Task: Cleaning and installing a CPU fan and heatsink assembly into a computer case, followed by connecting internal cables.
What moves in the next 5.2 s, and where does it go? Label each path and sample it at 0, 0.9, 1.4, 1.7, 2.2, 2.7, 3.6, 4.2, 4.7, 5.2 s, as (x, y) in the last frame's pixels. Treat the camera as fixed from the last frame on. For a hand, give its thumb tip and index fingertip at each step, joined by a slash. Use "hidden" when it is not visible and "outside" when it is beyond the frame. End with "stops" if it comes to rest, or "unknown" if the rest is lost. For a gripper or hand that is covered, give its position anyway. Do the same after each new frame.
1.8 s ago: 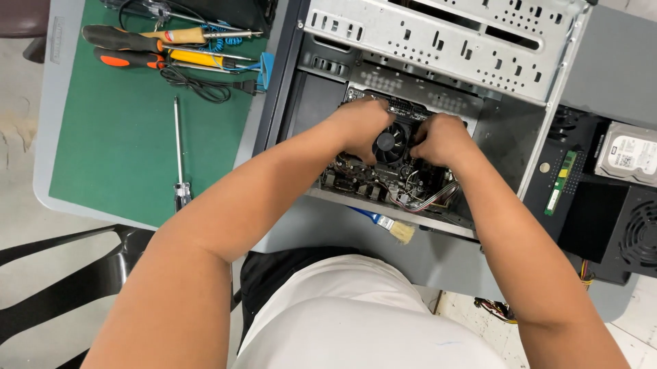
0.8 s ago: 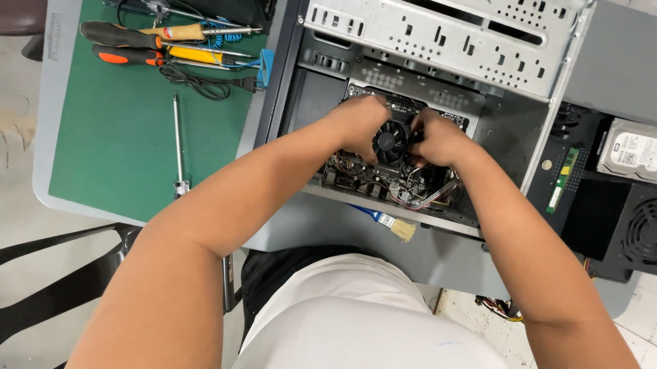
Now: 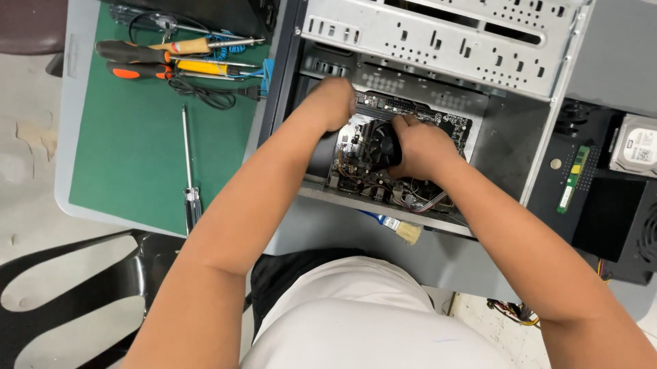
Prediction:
left hand: (347, 124)/(351, 116) (354, 145)/(356, 140) (354, 138)/(350, 126) (355, 135)/(353, 121) (354, 133)/(351, 119) (356, 138)/(352, 135) (357, 133)/(357, 133) (352, 136)/(344, 119) (354, 146)/(343, 134) (395, 150)/(402, 154)
right hand: (390, 176)/(394, 126) (385, 177)/(394, 130) (384, 176)/(391, 122) (384, 176)/(391, 123) (412, 159)/(411, 153) (406, 172)/(407, 154) (400, 183)/(415, 156) (417, 144)/(435, 127) (429, 117)/(449, 124) (410, 196)/(401, 180)

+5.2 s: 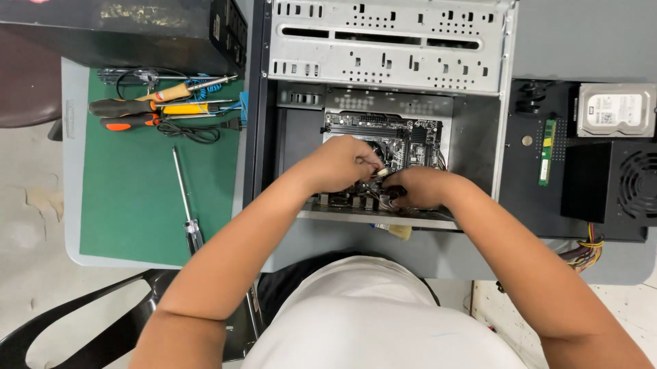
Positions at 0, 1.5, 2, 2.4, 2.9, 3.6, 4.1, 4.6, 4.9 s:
fan cable with white connector: (383, 172) (388, 166) (390, 150) (388, 166) (382, 165) hidden hidden hidden hidden
bundle of multicolored case wires: (416, 199) (479, 135) (480, 134) (475, 135) stops
left hand: (370, 165)/(379, 166) (383, 168)/(387, 180) (388, 142)/(393, 173) (385, 160)/(386, 159) (371, 174)/(374, 176) (379, 185)/(383, 192) (390, 175)/(397, 181) (387, 181)/(391, 189) (389, 183)/(391, 192)
right hand: (396, 202)/(386, 188) (487, 131)/(480, 130) (484, 130)/(478, 128) (479, 130)/(474, 128) stops

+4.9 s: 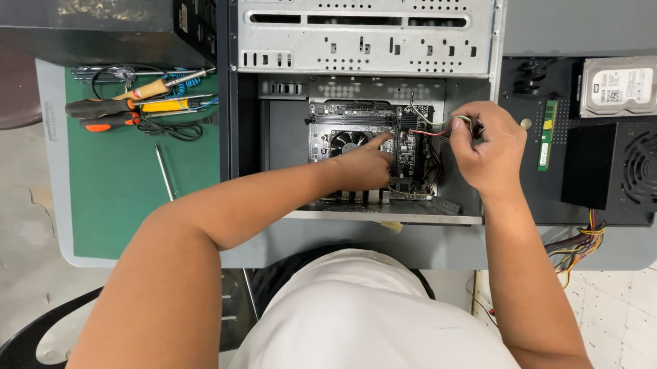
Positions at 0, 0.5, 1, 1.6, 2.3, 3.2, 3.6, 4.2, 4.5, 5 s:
open computer case: (360, 92) (360, 92) (360, 92) (360, 92) (351, 102) (338, 117) (332, 113) (329, 112) stops
blue and yellow paintbrush: (389, 225) (389, 225) (389, 225) (389, 225) (389, 225) (326, 261) (397, 133) (334, 126) (281, 122) (267, 146)
bundle of multicolored case wires: (459, 122) (460, 122) (461, 121) (429, 140) (413, 170) stops
left hand: (375, 172)/(376, 182) (376, 178)/(381, 178) (376, 176)/(388, 180) (365, 185)/(378, 161) (239, 175)/(216, 129) (221, 160)/(219, 128) (218, 159)/(217, 128) (213, 158)/(213, 128) stops
right hand: (462, 114)/(455, 115) (462, 115)/(455, 115) (463, 115)/(456, 114) (434, 134)/(425, 130) (354, 224)/(367, 232) (326, 264)/(325, 257) (387, 131)/(382, 124) (343, 114)/(336, 120) (293, 123)/(283, 124) (258, 151)/(262, 159)

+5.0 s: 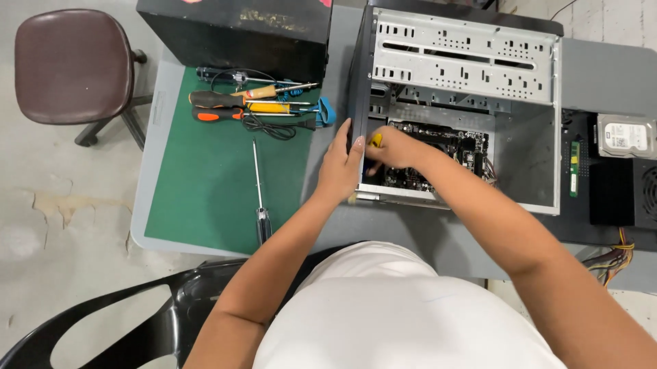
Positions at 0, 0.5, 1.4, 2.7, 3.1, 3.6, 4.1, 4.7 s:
open computer case: (458, 111) (458, 112) (457, 111) (448, 115) stops
blue and yellow paintbrush: (377, 144) (385, 127) hidden (497, 165) (527, 166) (600, 241) (624, 246) outside
green RAM stick: (574, 168) (574, 168) (574, 168) (574, 168) (574, 168) (574, 168) (581, 170) (637, 216)
left hand: (360, 136)/(348, 120) (359, 140)/(347, 124) (355, 136)/(345, 120) (359, 136)/(348, 120) (359, 135)/(348, 121) (461, 145)/(465, 119) (618, 246)/(632, 240) (632, 215)/(628, 211)
right hand: (361, 150)/(359, 158) (375, 127)/(367, 122) (379, 102)/(384, 97) (492, 147)/(492, 148) (528, 164)/(525, 161) (608, 210)/(594, 217) (573, 195)/(589, 192) (614, 247)/(617, 257)

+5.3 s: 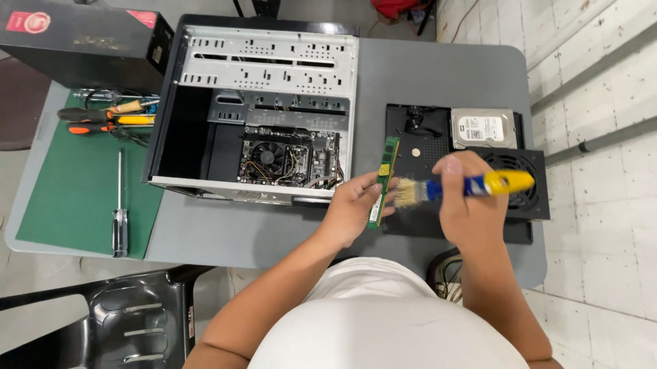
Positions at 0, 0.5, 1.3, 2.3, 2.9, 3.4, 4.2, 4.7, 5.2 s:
blue and yellow paintbrush: (464, 187) (440, 208) (408, 159) (468, 228) stops
green RAM stick: (383, 182) (366, 171) (318, 162) (288, 138) (290, 137) (280, 134) stops
left hand: (378, 187)/(388, 176) (363, 178)/(377, 163) (322, 171)/(325, 175) (263, 144)/(262, 145) (264, 143)/(262, 146) (257, 137)/(262, 141) (261, 134)/(259, 139) (265, 135)/(261, 141) (263, 145)/(262, 144)
right hand: (454, 156)/(434, 175) (404, 180)/(398, 186) (390, 131)/(365, 165) (482, 210)/(453, 224) (486, 204)/(457, 218) (483, 202)/(454, 215) (484, 201)/(454, 214) (485, 203)/(455, 216) (485, 207)/(456, 219)

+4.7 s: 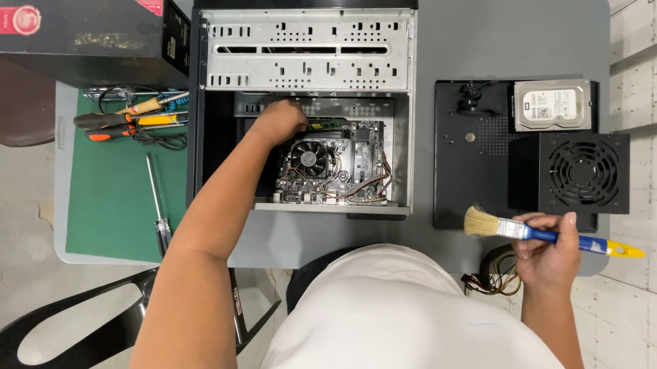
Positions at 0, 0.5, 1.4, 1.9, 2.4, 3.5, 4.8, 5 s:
blue and yellow paintbrush: (552, 237) (553, 239) (487, 131) (486, 190) (566, 251) (534, 211) (528, 246) (527, 246)
silver coin battery: (469, 136) (469, 136) (469, 134) (438, 180) (414, 204) (386, 171) hidden hidden
left hand: (300, 128)/(296, 135) (298, 138)/(297, 138) (324, 141)/(316, 133) (422, 193)/(424, 180) (411, 198)/(420, 183) (387, 165)/(389, 154) (343, 179)/(341, 179) (340, 184)/(346, 186)
right hand: (571, 214)/(534, 228) (570, 217)/(534, 230) (469, 134)/(478, 133) (436, 174)/(452, 174) (602, 250)/(524, 221) (543, 177)/(485, 203) (532, 220)/(494, 235) (529, 220)/(493, 234)

